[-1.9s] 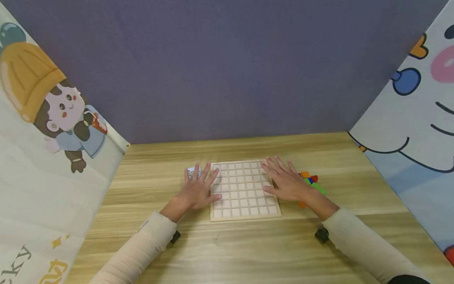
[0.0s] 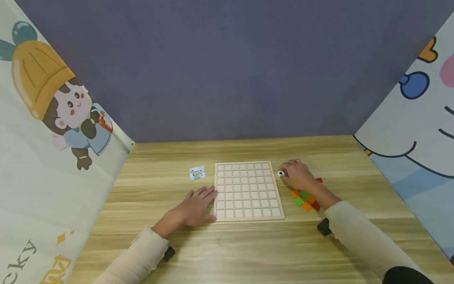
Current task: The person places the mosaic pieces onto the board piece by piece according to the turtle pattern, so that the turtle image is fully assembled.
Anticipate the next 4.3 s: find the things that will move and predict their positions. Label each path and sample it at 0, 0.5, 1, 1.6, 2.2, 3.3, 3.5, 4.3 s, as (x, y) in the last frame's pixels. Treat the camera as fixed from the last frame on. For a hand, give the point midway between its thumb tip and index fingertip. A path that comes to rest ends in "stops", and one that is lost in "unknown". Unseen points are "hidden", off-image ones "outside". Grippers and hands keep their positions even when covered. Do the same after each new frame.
white eye tile: (281, 174) (280, 168) (270, 168) (257, 170) (241, 172) (224, 173) stops
right hand: (283, 175) (282, 171) (272, 170) (259, 172) (243, 174) (226, 175) stops

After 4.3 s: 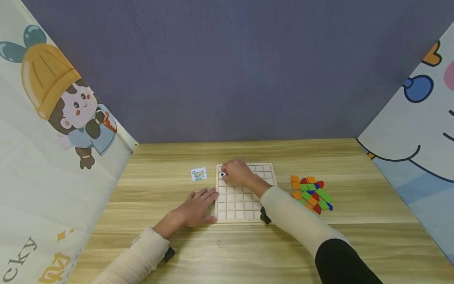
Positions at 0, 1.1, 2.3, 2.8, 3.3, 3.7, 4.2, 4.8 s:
right hand: (226, 177) (225, 177) (234, 172) (245, 173) (264, 174) (277, 177) (290, 192) (300, 204)

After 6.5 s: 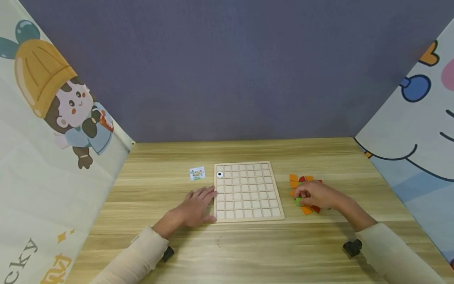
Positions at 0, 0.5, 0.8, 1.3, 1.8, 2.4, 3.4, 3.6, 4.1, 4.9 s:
green square tile: (298, 201) (295, 198) (289, 192) (275, 186) (260, 185) (246, 182) (224, 178) (222, 180) stops
right hand: (301, 203) (297, 199) (291, 194) (278, 187) (264, 184) (248, 182) (227, 178) stops

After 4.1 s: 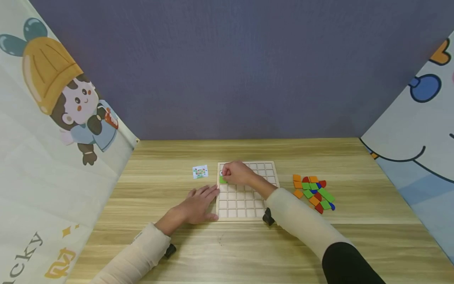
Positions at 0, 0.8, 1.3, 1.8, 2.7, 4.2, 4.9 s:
right hand: (225, 179) (227, 178) (235, 175) (251, 174) (284, 172) (308, 182) (310, 181)

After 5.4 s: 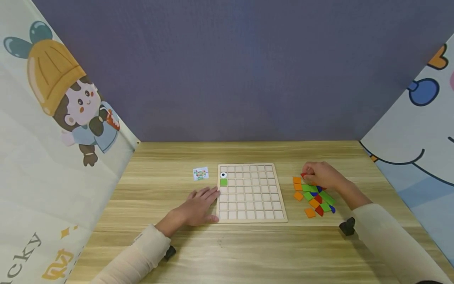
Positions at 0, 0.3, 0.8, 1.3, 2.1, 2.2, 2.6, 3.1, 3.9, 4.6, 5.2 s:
red quarter-circle tile: (304, 174) (298, 171) (283, 170) (269, 170) (248, 171) (246, 171) (238, 172) (232, 174) stops
right hand: (307, 178) (301, 174) (285, 171) (271, 170) (250, 171) (248, 171) (240, 172) (234, 174) (232, 176) (232, 176) (240, 174)

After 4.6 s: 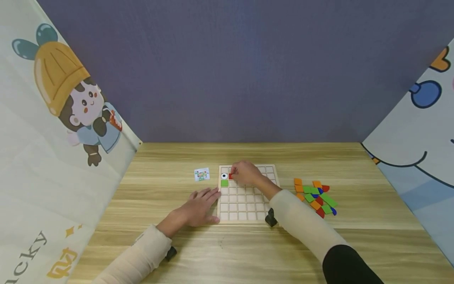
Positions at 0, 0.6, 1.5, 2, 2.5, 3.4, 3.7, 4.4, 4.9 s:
green square tile: (307, 189) (307, 189) hidden hidden hidden (307, 189) (307, 189) (303, 185) (292, 180)
right hand: (233, 177) (241, 174) (269, 175) (285, 178) (300, 182) (311, 192) (311, 192) (307, 183) (295, 177)

